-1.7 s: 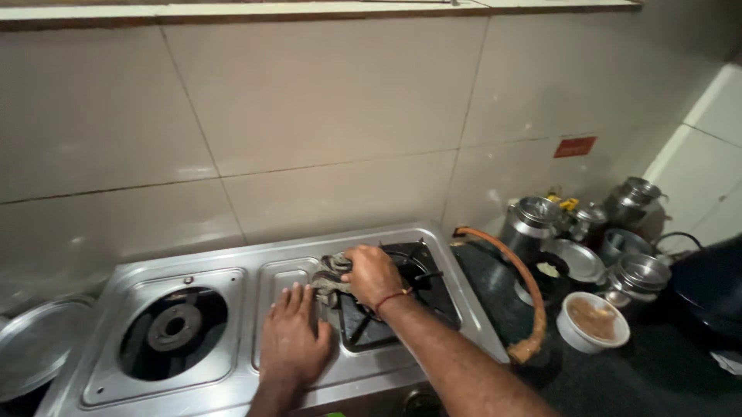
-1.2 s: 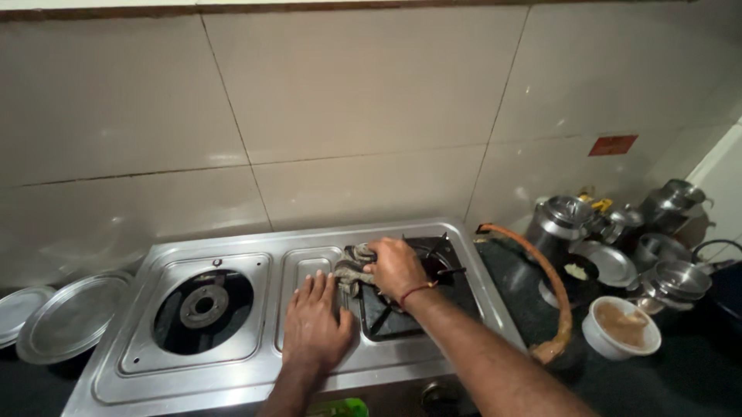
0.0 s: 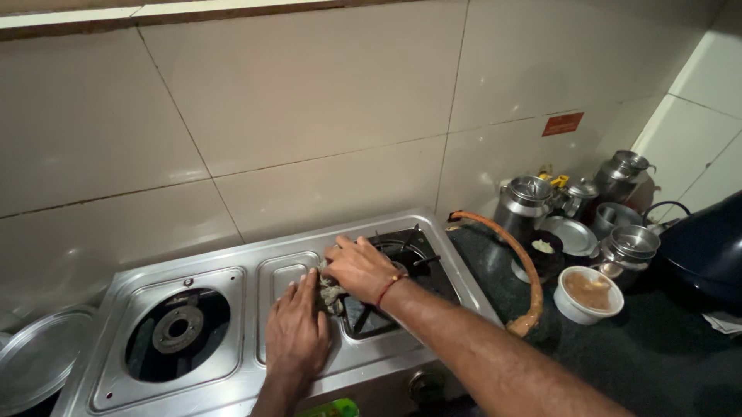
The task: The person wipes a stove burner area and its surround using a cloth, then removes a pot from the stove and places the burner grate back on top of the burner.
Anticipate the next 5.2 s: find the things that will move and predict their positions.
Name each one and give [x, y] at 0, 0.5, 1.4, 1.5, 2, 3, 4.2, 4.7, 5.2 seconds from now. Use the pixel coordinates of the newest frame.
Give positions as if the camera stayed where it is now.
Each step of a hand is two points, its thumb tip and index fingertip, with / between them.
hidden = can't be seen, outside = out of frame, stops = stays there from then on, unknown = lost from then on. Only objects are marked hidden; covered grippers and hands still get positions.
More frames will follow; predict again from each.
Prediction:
grey striped cloth: [332, 288] [326, 279] [318, 279] [317, 280] [324, 296] [346, 279] [381, 291] [316, 280] [285, 289]
left hand: [318, 312]/[306, 270] [326, 310]/[311, 298] [312, 299]/[291, 263] [315, 298]/[295, 261] [318, 308]/[310, 280] [318, 240]/[322, 222] [380, 316]/[373, 272] [304, 293]/[289, 258] [285, 292]/[271, 256]
right hand: [337, 276]/[329, 278] [333, 284]/[324, 255] [338, 283]/[326, 269] [337, 274]/[327, 261] [347, 287]/[336, 272] [373, 251]/[371, 232] [398, 268]/[394, 257] [363, 277]/[344, 251] [324, 314]/[306, 263]

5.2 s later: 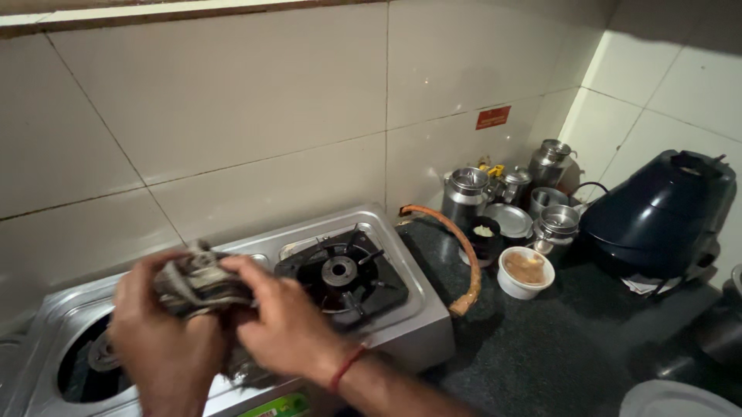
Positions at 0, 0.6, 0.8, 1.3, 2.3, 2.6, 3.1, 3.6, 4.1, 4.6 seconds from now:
grey striped cloth: [206, 292] [191, 332] [214, 338] [199, 352] stops
black square burner grate: [341, 281] [341, 281] [341, 281] [341, 281] [341, 281] [341, 281] [341, 281] [341, 290] [338, 295] [324, 289]
left hand: [201, 294]/[181, 258] [182, 346]/[158, 297] [219, 362]/[196, 305] [289, 295]/[273, 286] [289, 303]/[276, 299] [287, 305]/[262, 292] [289, 307]/[258, 291] [289, 305]/[274, 319] [288, 306]/[269, 319] [262, 294]/[254, 313]
right hand: [244, 311]/[222, 262] [224, 349]/[215, 310] [243, 356]/[243, 321] [385, 254]/[388, 239] [381, 258]/[386, 237] [382, 262]/[390, 245] [378, 267]/[389, 258] [375, 273]/[388, 280] [378, 271]/[388, 277] [368, 272]/[376, 274]

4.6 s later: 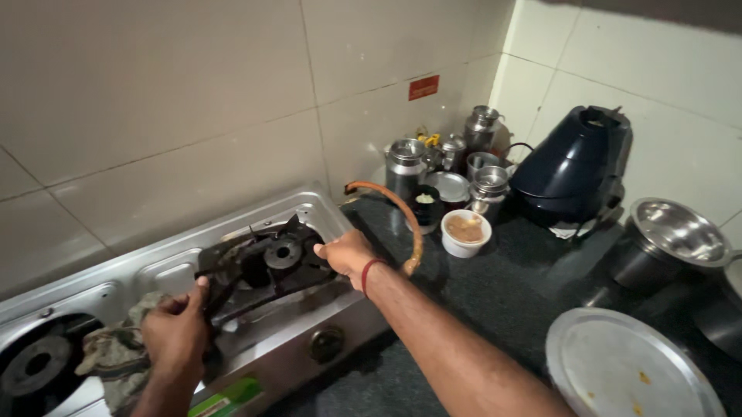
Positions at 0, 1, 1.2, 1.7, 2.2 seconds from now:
grey striped cloth: [122, 350] [122, 350] [122, 350] [122, 350] [92, 370]
black square burner grate: [268, 270] [18, 387] outside [13, 408] [34, 404]
left hand: [204, 283]/[199, 304] outside outside outside outside
right hand: [315, 249]/[325, 251] [105, 349]/[126, 346] [81, 366]/[107, 359] [98, 375]/[113, 354] [138, 384]/[130, 357]

